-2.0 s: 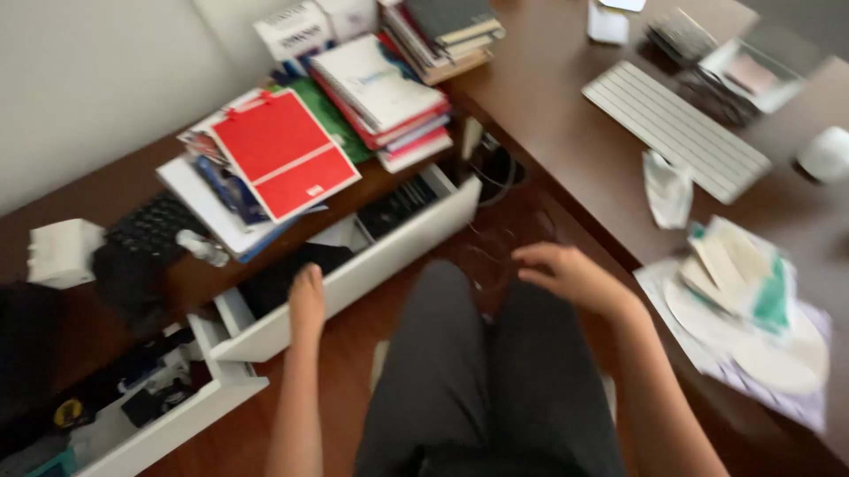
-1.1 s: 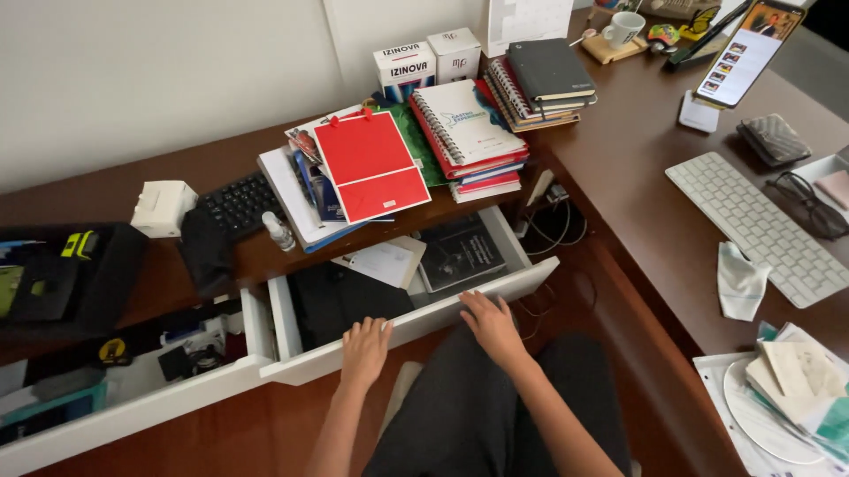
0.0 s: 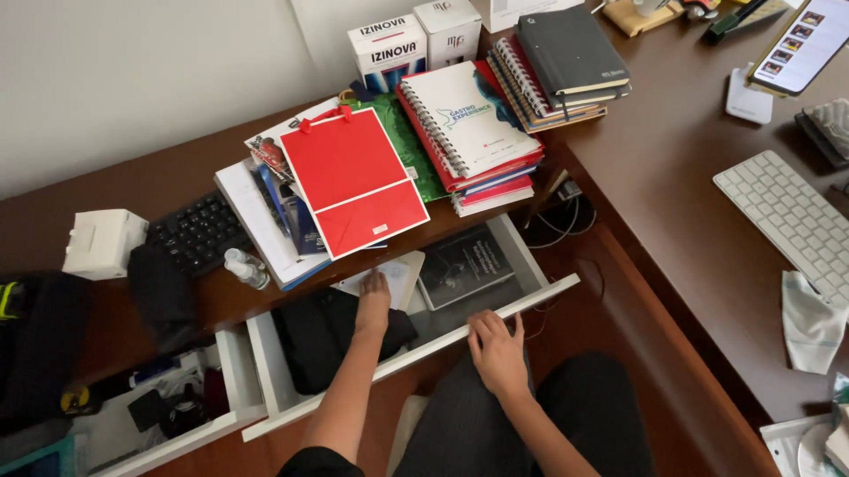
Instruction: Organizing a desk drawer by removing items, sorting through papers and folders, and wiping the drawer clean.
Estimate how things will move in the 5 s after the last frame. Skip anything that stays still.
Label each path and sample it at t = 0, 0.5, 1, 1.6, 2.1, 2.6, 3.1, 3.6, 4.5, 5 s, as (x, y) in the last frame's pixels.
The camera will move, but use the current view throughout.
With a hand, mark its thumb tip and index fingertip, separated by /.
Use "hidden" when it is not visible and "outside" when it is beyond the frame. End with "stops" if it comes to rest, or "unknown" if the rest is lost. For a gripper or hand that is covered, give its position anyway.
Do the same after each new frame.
cream envelope with white note: (387, 280) (384, 278) (387, 279) (386, 279) (382, 276) (448, 310) outside outside outside outside
left hand: (377, 299)/(381, 271) (378, 296)/(386, 271) (385, 294)/(388, 272) (380, 302)/(390, 273) (384, 290)/(383, 275) (412, 326)/(424, 303) outside outside/(567, 452) outside/(589, 457) outside
right hand: (472, 332)/(466, 326) (469, 329)/(464, 324) (471, 329)/(464, 324) (470, 329)/(463, 324) (470, 329)/(463, 324) (479, 337)/(475, 331) outside/(640, 446) outside outside outside

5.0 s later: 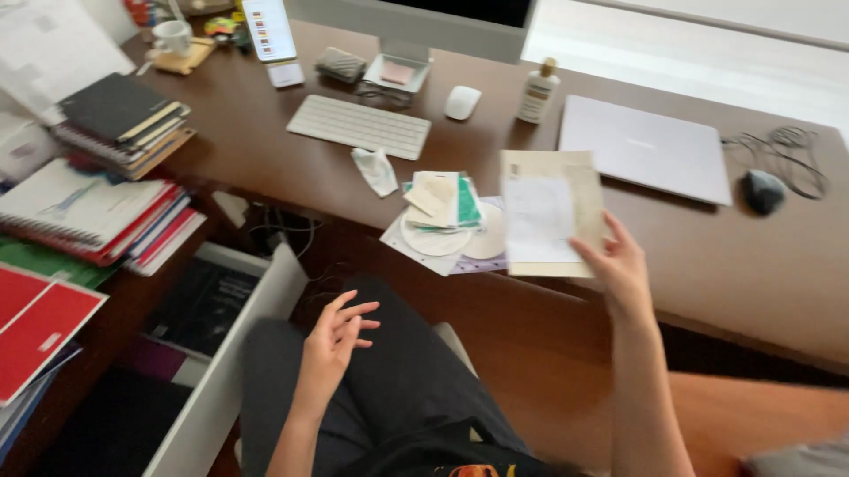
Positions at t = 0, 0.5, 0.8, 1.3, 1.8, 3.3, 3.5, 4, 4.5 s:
cream envelope with white note: (552, 213) (616, 240) stops
bundle of small paper notes: (432, 199) (432, 199) (432, 199) (447, 194) (518, 198) (678, 233) (684, 247) stops
left hand: (358, 319)/(356, 290) (375, 296)/(373, 277) (425, 284)/(431, 285) (400, 273)/(403, 265) (387, 285)/(390, 277) (468, 260)/(456, 231) (446, 251)/(443, 228) (400, 260)/(393, 255) (426, 260)/(444, 264)
right hand: (573, 243)/(599, 211) (582, 243)/(598, 225) (440, 196)/(468, 172) (445, 208)/(474, 173) (515, 207)/(537, 195) (674, 252)/(698, 241) (684, 269)/(708, 257) (654, 255)/(686, 239) (444, 202)/(452, 176)

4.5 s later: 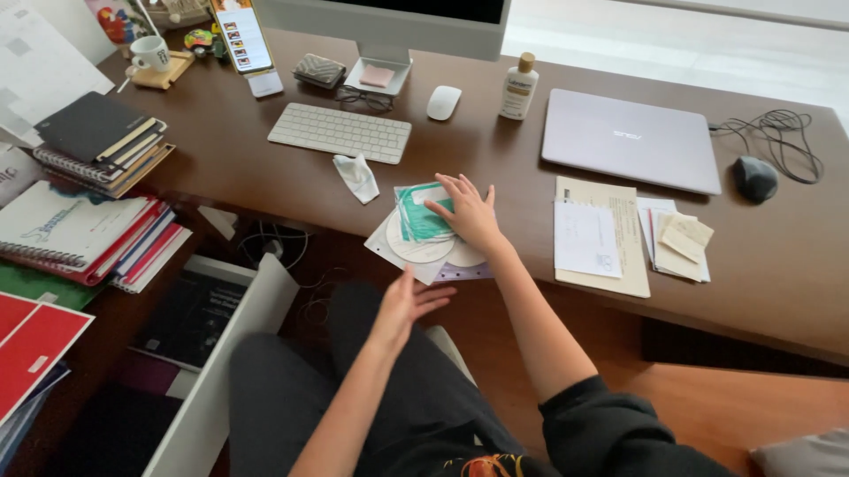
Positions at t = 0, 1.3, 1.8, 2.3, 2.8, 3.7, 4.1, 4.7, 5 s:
stack of CDs in sleeves: (430, 232) (400, 245) (390, 269) (462, 232) (587, 225) stops
white wiping cloth: (356, 178) (356, 178) (356, 178) (356, 178) (356, 178) (350, 167) (306, 172) stops
black document case with clasp: (119, 427) (119, 427) (119, 427) (119, 427) (119, 427) (119, 427) (119, 427) (119, 427) (82, 464)
left hand: (409, 263)/(429, 266) (318, 260)/(331, 231) (354, 272)/(361, 273) (401, 305)/(401, 283) (383, 299)/(382, 274) (247, 343)/(249, 326) (190, 374)/(185, 371) (169, 449)/(173, 452) outside
right hand: (427, 203)/(434, 177) (428, 241)/(441, 226) (385, 269)/(406, 261) (461, 243)/(481, 225) (597, 227)/(629, 223) (322, 201)/(342, 176) (305, 211)/(303, 190) (221, 360)/(215, 352) (223, 354)/(241, 354)

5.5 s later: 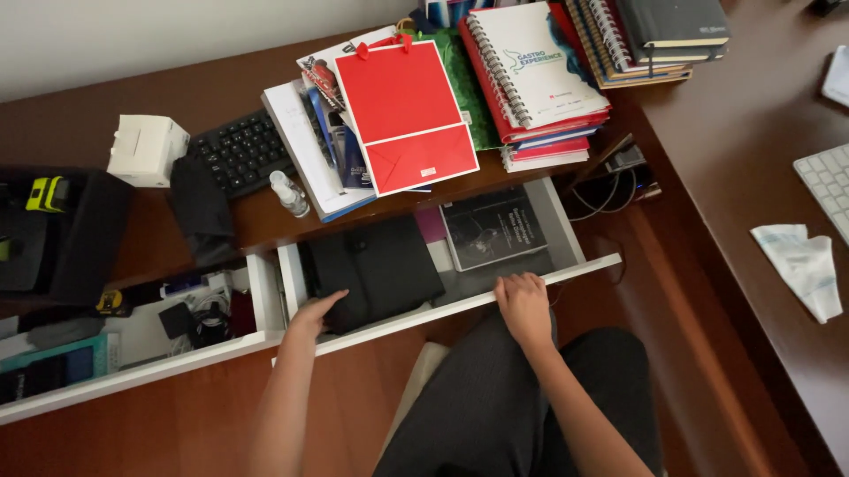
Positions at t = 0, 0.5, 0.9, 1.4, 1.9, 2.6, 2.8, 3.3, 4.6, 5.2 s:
black document case with clasp: (373, 273) (387, 267) (414, 288) (549, 386) (675, 435) outside outside outside outside outside
left hand: (348, 291)/(325, 300) (353, 273)/(327, 274) (387, 311)/(381, 295) (480, 419)/(473, 370) outside/(586, 404) outside/(808, 467) outside/(833, 474) outside (414, 319)/(407, 297) (414, 301)/(405, 311)
right hand: (497, 281)/(500, 294) (497, 281)/(500, 292) (542, 300)/(520, 283) (610, 430)/(603, 407) outside outside outside outside (571, 393)/(556, 367) (476, 283)/(485, 301)

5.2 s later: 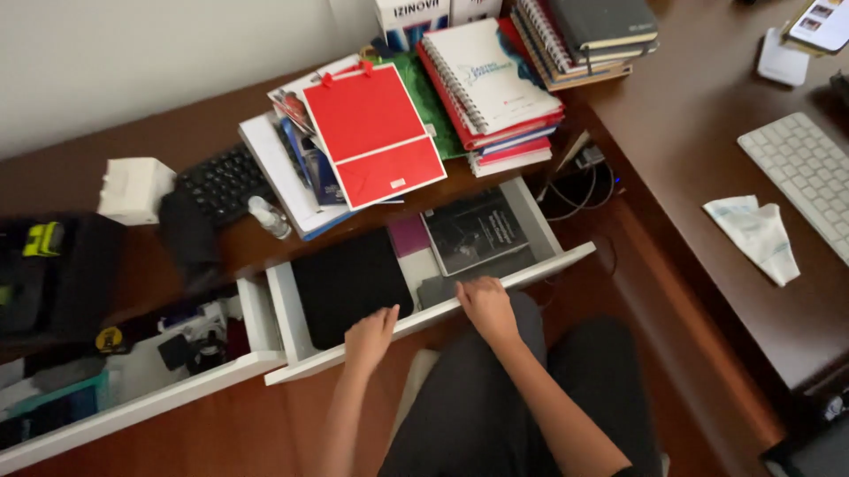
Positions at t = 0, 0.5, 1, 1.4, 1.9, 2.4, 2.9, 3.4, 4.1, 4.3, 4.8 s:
long gray fabric pouch: (474, 274) (474, 274) (477, 274) (458, 272) (444, 309) (638, 425) (778, 404) (760, 221) (707, 111) (724, 86) (716, 79)
left hand: (399, 310)/(393, 323) (431, 292)/(427, 273) (430, 292)/(431, 293) (423, 266)/(426, 263) (408, 278)/(415, 271) (529, 348)/(532, 361) (628, 405)/(611, 415) (432, 256)/(438, 267) (445, 274)/(443, 294) stops
right hand: (456, 287)/(467, 304) (460, 282)/(470, 301) (461, 279)/(465, 295) (460, 282)/(465, 299) (459, 310)/(459, 304) (555, 356)/(531, 353) (633, 350)/(631, 331) (714, 264)/(726, 241) (696, 154)/(725, 149) (697, 143)/(756, 135) (702, 138)/(710, 140)

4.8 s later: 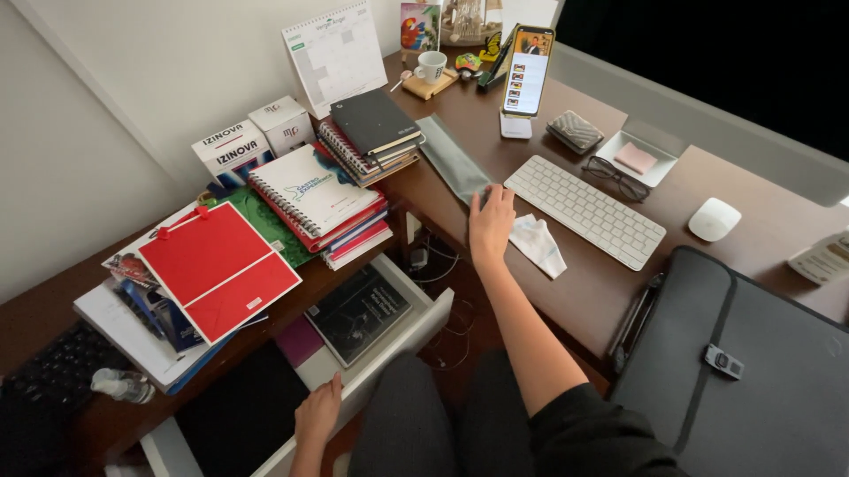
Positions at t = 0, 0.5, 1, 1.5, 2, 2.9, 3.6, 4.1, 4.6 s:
long gray fabric pouch: (454, 160) (447, 144) stops
left hand: (338, 375)/(343, 394) (339, 376)/(344, 397) (340, 378)/(343, 398) (337, 376)/(342, 405) (336, 377)/(342, 396) (333, 389)/(331, 382) (301, 364)/(304, 366) (302, 347)/(305, 356) (302, 353)/(302, 363)
right hand: (477, 195)/(484, 194) (459, 192)/(466, 173) (453, 196)/(460, 179) (484, 241)/(482, 222) (504, 271)/(520, 251) (372, 345)/(380, 356) stops

